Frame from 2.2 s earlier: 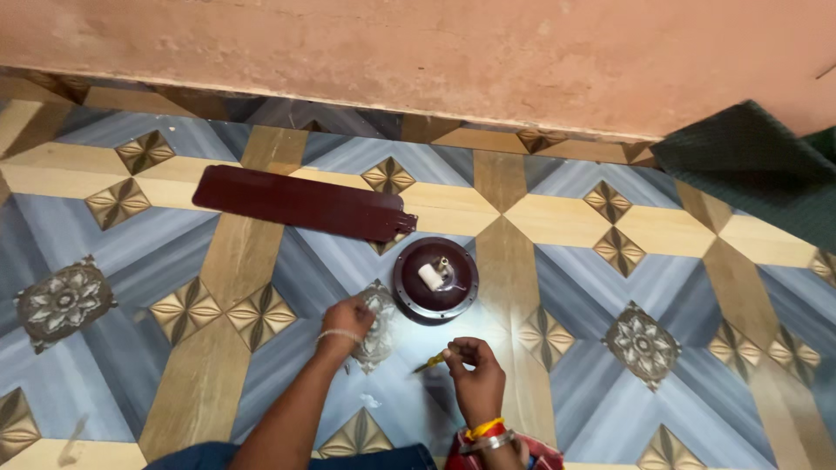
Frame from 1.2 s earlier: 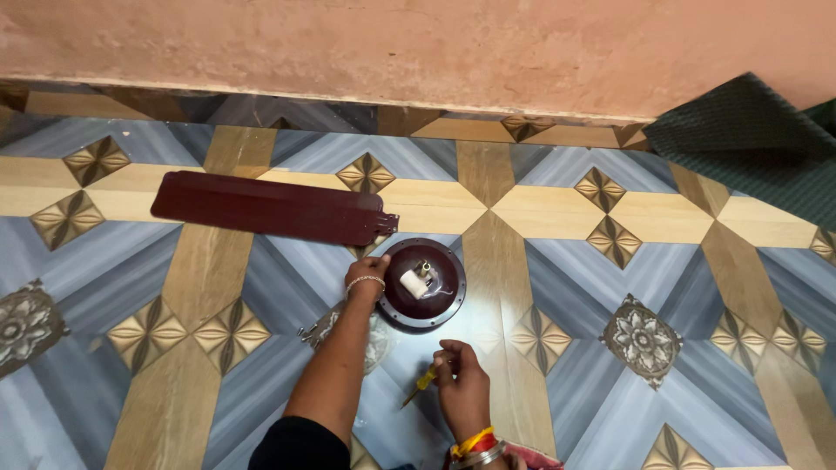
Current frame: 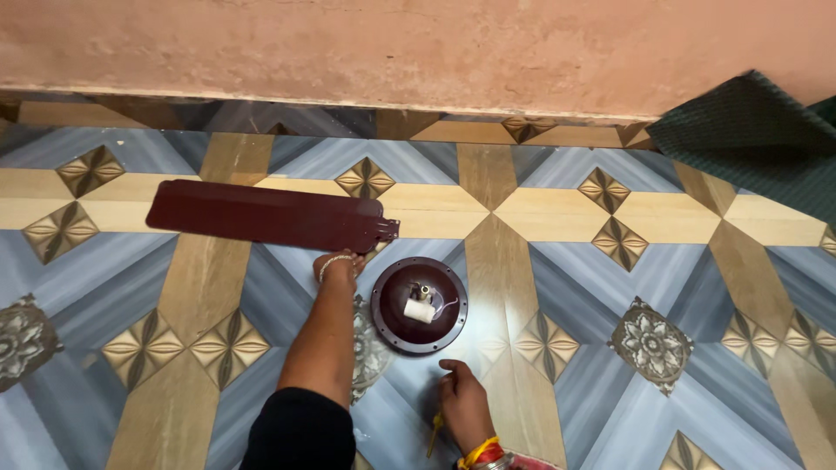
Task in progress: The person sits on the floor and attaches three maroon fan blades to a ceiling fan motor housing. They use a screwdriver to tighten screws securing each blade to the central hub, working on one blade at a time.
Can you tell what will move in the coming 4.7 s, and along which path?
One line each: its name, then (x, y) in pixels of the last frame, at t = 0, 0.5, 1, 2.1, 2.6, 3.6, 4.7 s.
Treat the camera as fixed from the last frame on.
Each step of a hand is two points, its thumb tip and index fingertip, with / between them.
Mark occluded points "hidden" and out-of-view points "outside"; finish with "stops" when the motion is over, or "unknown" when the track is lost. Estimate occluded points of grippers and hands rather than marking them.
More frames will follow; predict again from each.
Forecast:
maroon fan blade: (268, 218) (263, 219) (267, 227) (235, 266) (230, 296) stops
left hand: (348, 246)/(354, 252) (349, 249)/(351, 254) (345, 263)/(346, 267) (322, 315)/(312, 306) (337, 319)/(325, 317) (338, 326)/(329, 319) (341, 326)/(333, 328)
right hand: (447, 378)/(444, 364) (442, 388)/(431, 386) (433, 338)/(440, 331) (428, 397)/(445, 373) (444, 364)/(467, 339) (443, 364)/(474, 331) (441, 363)/(471, 331)

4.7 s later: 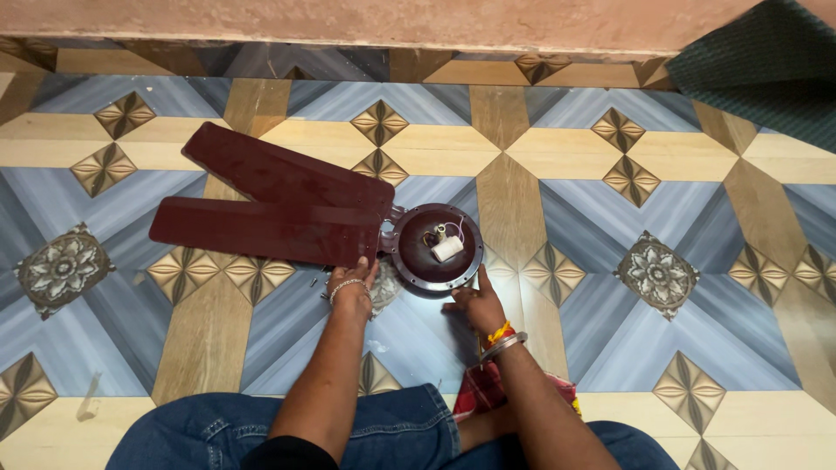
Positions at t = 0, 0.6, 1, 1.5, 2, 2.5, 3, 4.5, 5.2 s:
yellow-handled screwdriver: hidden hidden hidden hidden hidden hidden hidden (438, 260) (403, 226)
left hand: (365, 260)/(357, 261) (366, 259)/(360, 261) (359, 256)/(355, 265) (324, 287)/(327, 278) (331, 288)/(336, 286) (359, 300)/(365, 294) (395, 242)/(395, 232) (394, 249)/(393, 232) (426, 394)/(405, 300)
right hand: (456, 293)/(484, 267) (457, 292)/(486, 266) (457, 288)/(486, 267) (467, 300)/(481, 285) (454, 322)/(459, 306) (452, 338)/(449, 321) (450, 339)/(448, 321) (440, 248)/(452, 234) (408, 210)/(416, 195)

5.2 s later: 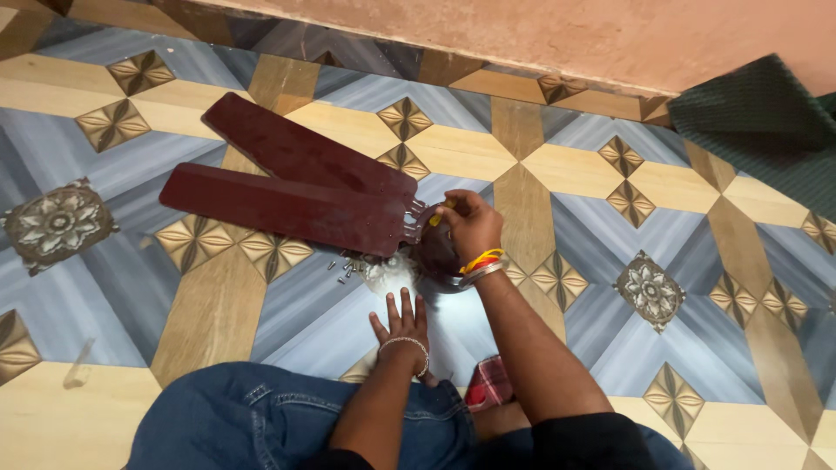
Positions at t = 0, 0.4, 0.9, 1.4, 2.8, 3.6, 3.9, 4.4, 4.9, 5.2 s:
left hand: (434, 389)/(415, 296) (435, 391)/(417, 296) (437, 391)/(420, 294) (435, 389)/(420, 295) (440, 385)/(421, 293) (441, 383)/(422, 289) (442, 359)/(422, 294) (425, 253)/(426, 229) (431, 237)/(430, 234) (430, 237)/(432, 229)
right hand: (440, 207)/(449, 194) (432, 213)/(441, 198) (417, 223)/(430, 204) (418, 230)/(429, 216) (421, 225)/(432, 209) (416, 229)/(434, 215) (421, 229)/(433, 211) (434, 223)/(428, 208) (417, 229)/(431, 212) (432, 236)/(424, 224)

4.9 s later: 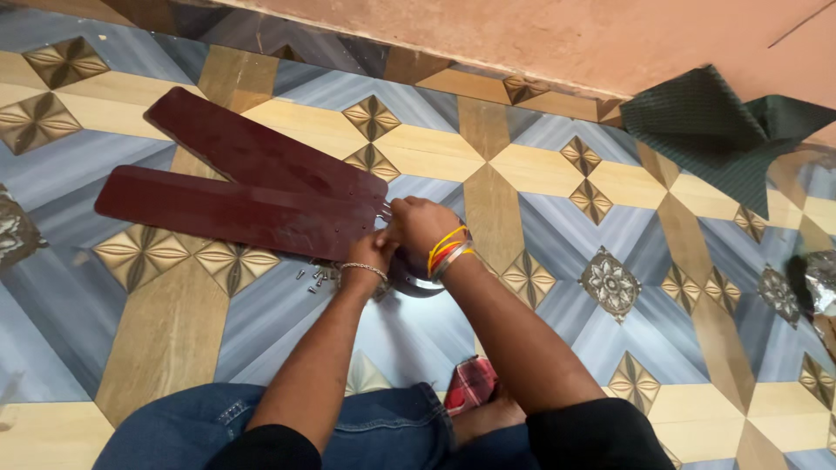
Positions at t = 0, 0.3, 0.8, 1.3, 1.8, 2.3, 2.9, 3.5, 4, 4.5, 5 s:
yellow-handled screwdriver: hidden hidden hidden hidden hidden hidden (397, 234) (392, 228) (395, 228) (399, 229) (468, 303)
left hand: (394, 243)/(391, 239) (393, 243)/(394, 234) (389, 243)/(391, 239) (390, 243)/(389, 239) (388, 242)/(393, 230) (384, 240)/(384, 234) (387, 241)/(388, 236) (376, 240)/(380, 238) (376, 252)/(386, 238) (377, 259)/(388, 242) (378, 254)/(373, 236)
right hand: (383, 238)/(397, 219) (399, 244)/(390, 232) (383, 244)/(398, 228) (389, 241)/(387, 228) (386, 238)/(393, 225) (391, 237)/(394, 222) (385, 242)/(399, 226) (387, 236)/(390, 219) (387, 232)/(400, 219) (386, 223)/(409, 231) (442, 299)/(456, 297)

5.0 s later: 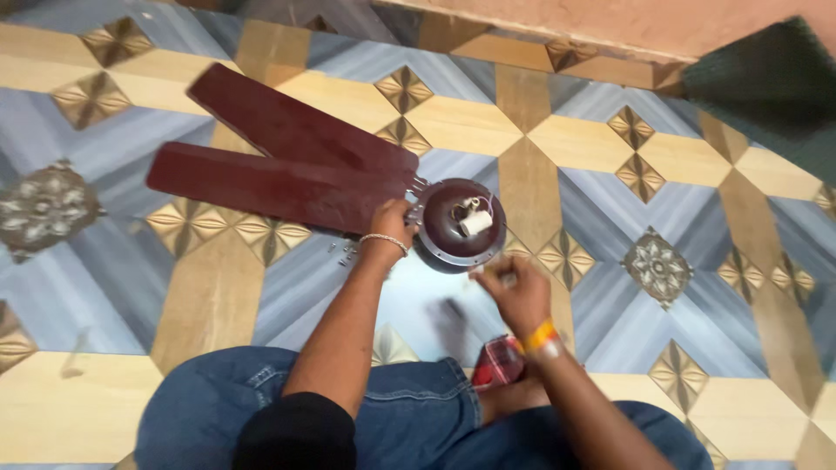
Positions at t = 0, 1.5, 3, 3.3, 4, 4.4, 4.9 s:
maroon fan motor housing: (461, 225) (482, 221) (475, 260) stops
yellow-handled screwdriver: (503, 278) (478, 312) hidden hidden hidden hidden hidden
maroon fan blade: (278, 192) (289, 183) (272, 227) stops
left hand: (416, 226)/(411, 208) (362, 286)/(355, 268) (411, 275)/(414, 263) (410, 273)/(413, 261) (412, 277)/(415, 265) (409, 266)/(414, 256) (427, 244)/(429, 235)
right hand: (476, 272)/(490, 272) (482, 251)/(473, 261) (477, 293)/(471, 298) (472, 298)/(469, 303) (474, 298)/(475, 296) (482, 297)/(496, 297) (453, 322)/(446, 305)

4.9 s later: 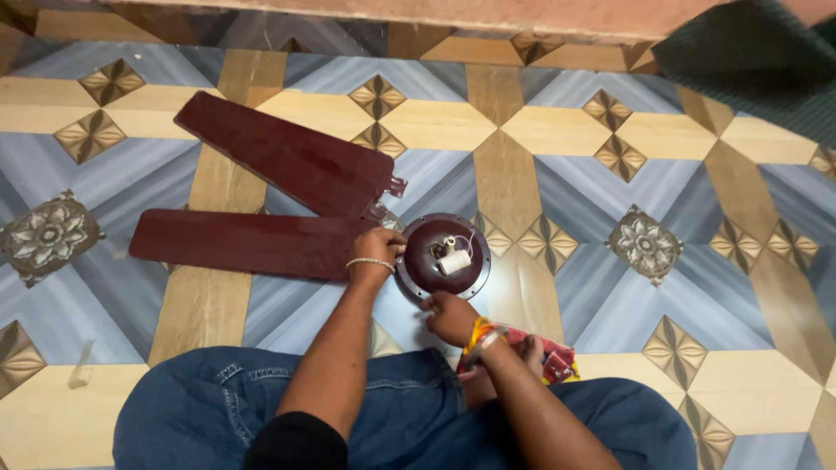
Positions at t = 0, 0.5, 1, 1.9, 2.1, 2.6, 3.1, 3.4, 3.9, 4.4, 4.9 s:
yellow-handled screwdriver: hidden (427, 292) (414, 232) (414, 233) (413, 232) (413, 236) (414, 236) (413, 233) (410, 233) (401, 236) (399, 232)
right hand: (429, 320)/(424, 306) (421, 285)/(420, 262) (418, 225)/(429, 208) (410, 238)/(416, 215) (410, 237)/(416, 214) (418, 232)/(427, 209) (417, 233)/(424, 211) (411, 238)/(416, 214) (409, 236)/(415, 215) (405, 233)/(406, 214) (399, 238)/(401, 219)

